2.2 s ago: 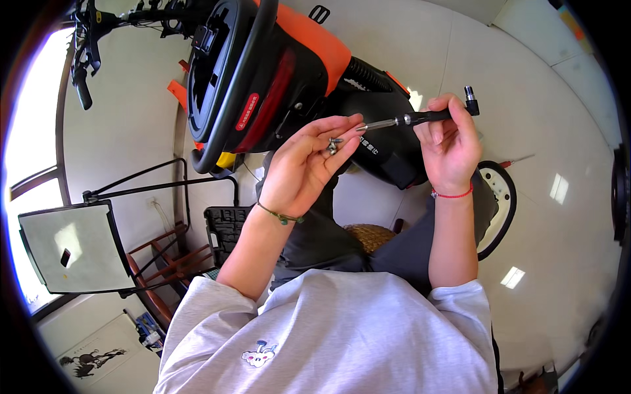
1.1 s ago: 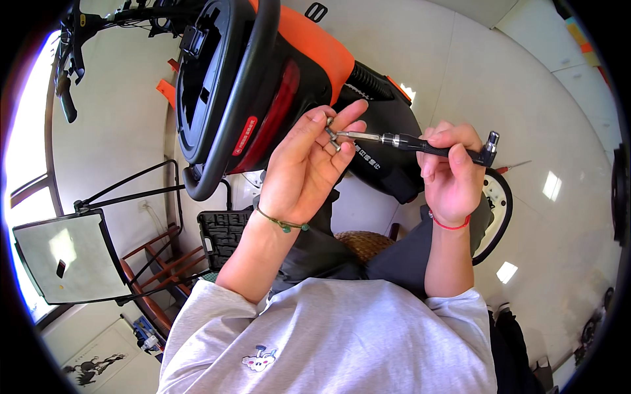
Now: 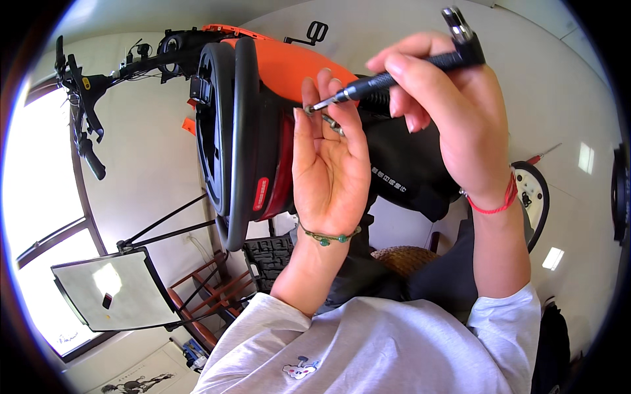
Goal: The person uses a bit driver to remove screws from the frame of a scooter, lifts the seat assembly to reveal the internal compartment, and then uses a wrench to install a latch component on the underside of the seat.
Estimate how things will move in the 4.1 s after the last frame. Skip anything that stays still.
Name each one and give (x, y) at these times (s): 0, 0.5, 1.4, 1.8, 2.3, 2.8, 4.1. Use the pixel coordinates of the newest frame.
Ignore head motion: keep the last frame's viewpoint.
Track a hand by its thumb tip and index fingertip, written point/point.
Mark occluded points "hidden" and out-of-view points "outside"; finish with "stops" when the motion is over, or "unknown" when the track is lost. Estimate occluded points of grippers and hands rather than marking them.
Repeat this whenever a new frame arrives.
black L-shaped bit driver: (394, 77) (346, 53) (352, 72) (344, 72) (349, 82) (364, 102) (361, 112)
silver screw: (310, 109) (274, 107) (279, 97) (287, 105) (310, 116) (325, 125) (323, 120)
silver screw: (328, 120) (326, 114) (322, 103) hidden hidden hidden hidden
silver screw: (337, 129) (335, 123) (332, 111) hidden hidden hidden hidden
left hand: (295, 116)/(303, 82) (263, 117)/(263, 87) (296, 111)/(303, 74) (332, 85)/(348, 47) (334, 89)/(343, 60) (327, 92)/(347, 87) (363, 115)/(366, 100)
right hand: (407, 55)/(383, 66) (352, 34)/(333, 51) (364, 48)/(353, 57) (353, 53)/(348, 58) (374, 67)/(371, 84) (425, 122)/(399, 27) (356, 54)/(405, 93)

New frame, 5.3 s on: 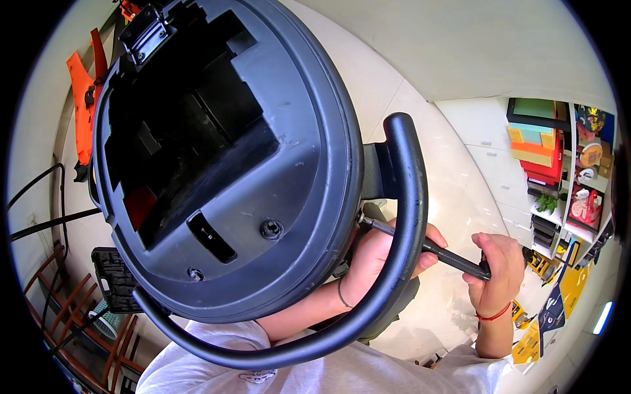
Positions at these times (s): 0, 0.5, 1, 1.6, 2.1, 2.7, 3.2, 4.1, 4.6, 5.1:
black L-shaped bit driver: (434, 249) (427, 249) (430, 249) (424, 247) (427, 244) (423, 246) (421, 234) (425, 241) stops
silver screw: (362, 219) (355, 214) (359, 214) (354, 208) (357, 211) (353, 208) (350, 206) (354, 205) (353, 202) (359, 203)
left hand: (441, 261)/(439, 241) (438, 254)/(435, 245) (442, 259)/(444, 250) (434, 250)/(434, 247) (440, 258)/(445, 240) (435, 250)/(436, 246) (432, 248)/(436, 242) (433, 249)/(436, 241) (433, 240)/(438, 232) (427, 242)/(435, 235)
right hand: (458, 270)/(482, 238) (439, 300)/(466, 252) (464, 278)/(476, 253) (445, 294)/(465, 256) (456, 282)/(480, 241) (468, 266)/(466, 266) (462, 274)/(457, 267) (468, 273)/(477, 238) (448, 291)/(467, 249) (474, 264)/(473, 239)

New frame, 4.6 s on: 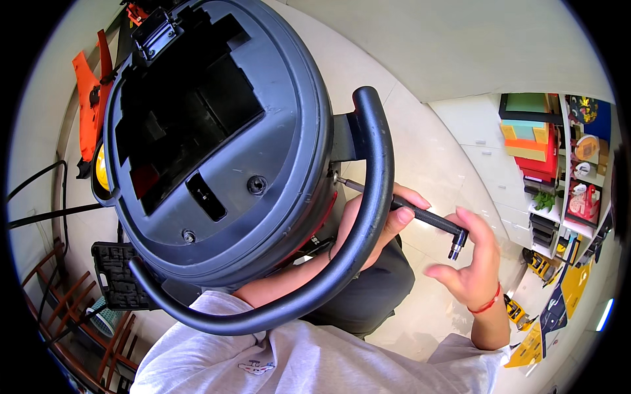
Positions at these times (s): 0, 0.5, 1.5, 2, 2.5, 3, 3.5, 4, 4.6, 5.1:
black L-shaped bit driver: (406, 208) (408, 210) (409, 201) (408, 193) (410, 208) (406, 203) (413, 198) (409, 203) (414, 193) (415, 272)
silver screw: (336, 177) (343, 178) (334, 175) (340, 171) (340, 170) (342, 167) (343, 168) (349, 167) (346, 164) hidden
left hand: (413, 210)/(420, 205) (408, 212)/(416, 207) (392, 201)/(400, 203) (409, 194)/(420, 194) (403, 196)/(413, 200) (399, 187)/(406, 196) (406, 185)/(419, 195) (403, 190)/(410, 197) (400, 176)/(418, 193) (422, 273)/(427, 283)
right hand: (433, 262)/(451, 222) (458, 234)/(457, 213) (477, 184)/(439, 195) (473, 208)/(448, 238) (445, 243)/(457, 227) (458, 231)/(457, 213) (431, 240)/(469, 208) (477, 209)/(438, 229) (490, 206)/(453, 240) (444, 289)/(426, 273)

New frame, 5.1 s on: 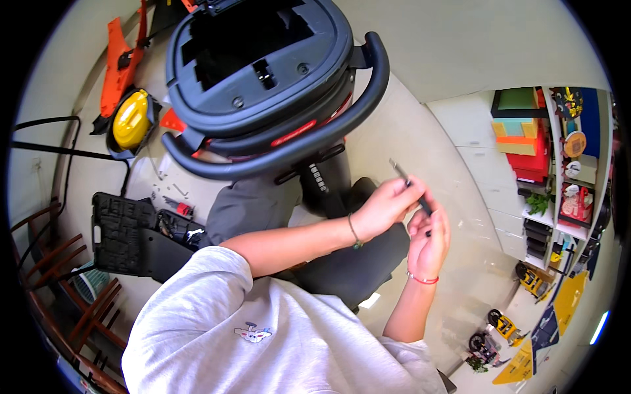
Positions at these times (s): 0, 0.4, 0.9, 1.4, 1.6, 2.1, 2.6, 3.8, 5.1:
black L-shaped bit driver: (414, 191) (306, 269) (288, 285) (268, 297) (267, 298) (274, 267) (274, 255) (275, 227) (286, 197)
silver screw: hidden hidden (246, 269) (241, 256) (237, 251) (245, 217) (245, 201) (251, 175) (262, 167)
silver screw: hidden hidden hidden hidden hidden (241, 230) (238, 215) (248, 199) (268, 201)
left hand: (421, 185)/(427, 200) (299, 262)/(304, 260) (250, 260)/(257, 249) (234, 258)/(240, 253) (229, 252)/(235, 248) (240, 211)/(248, 210) (239, 196)/(247, 194) (246, 178)/(254, 178) (271, 182)/(286, 177)
right hand: (443, 211)/(424, 199) (315, 275)/(312, 270) (295, 297)/(290, 285) (274, 308)/(270, 296) (273, 309)/(268, 296) (275, 282)/(278, 269) (274, 265)/(279, 254) (279, 235)/(272, 226) (289, 204)/(286, 195)

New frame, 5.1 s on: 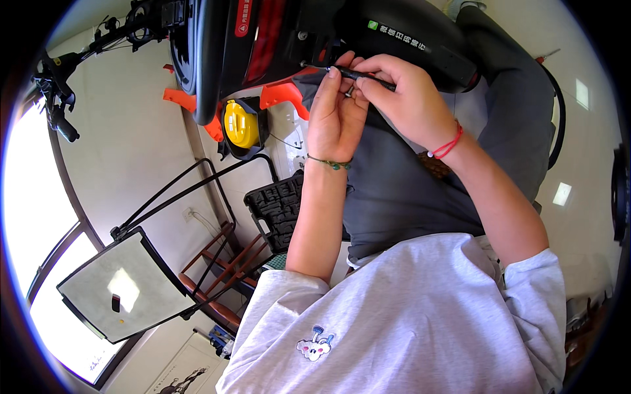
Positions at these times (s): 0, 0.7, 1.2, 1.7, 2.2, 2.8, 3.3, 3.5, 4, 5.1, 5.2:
black L-shaped bit driver: (363, 77) (359, 86) (357, 79) (356, 87) (351, 82) (371, 84) (388, 90) (406, 101) (390, 87) (362, 81) (367, 78)
left hand: (330, 71)/(350, 57) (331, 69)/(350, 64) (332, 67)/(347, 66) (334, 69)/(344, 69) (328, 68)/(346, 67) (353, 80)/(361, 76) (267, 97)/(230, 94) (266, 86)/(219, 84) (259, 91)/(217, 91) (354, 71)/(373, 72) (351, 73)/(370, 74)
right hand: (365, 80)/(361, 75) (390, 80)/(372, 93) (389, 87)/(377, 109) (395, 81)/(384, 106) (382, 108)/(378, 130) (398, 111)/(403, 96) (421, 90)/(403, 126) (423, 86)/(407, 122) (423, 90)/(411, 125) (407, 78)/(398, 110) (411, 73)/(393, 103)

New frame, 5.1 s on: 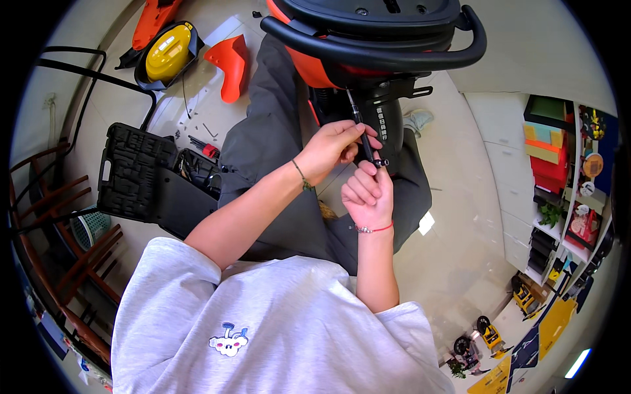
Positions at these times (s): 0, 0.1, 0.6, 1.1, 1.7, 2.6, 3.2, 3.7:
black L-shaped bit driver: (363, 136) (363, 136) (354, 135) (355, 134) (362, 134) (362, 135) (349, 172) (318, 197)
silver screw: hidden hidden hidden hidden hidden hidden (313, 165) (293, 156)
left hand: (366, 127)/(372, 137) (363, 126)/(369, 136) (363, 123)/(366, 133) (357, 119)/(365, 127) (360, 113)/(369, 122) (364, 118)/(371, 129) (316, 150)/(332, 148) (293, 146)/(301, 139)
right hand: (386, 157)/(377, 172) (387, 155)/(361, 161) (370, 162)/(349, 161) (366, 166)/(358, 161) (366, 160)/(358, 163) (353, 165)/(372, 157) (362, 202)/(348, 204) (334, 227)/(322, 224)

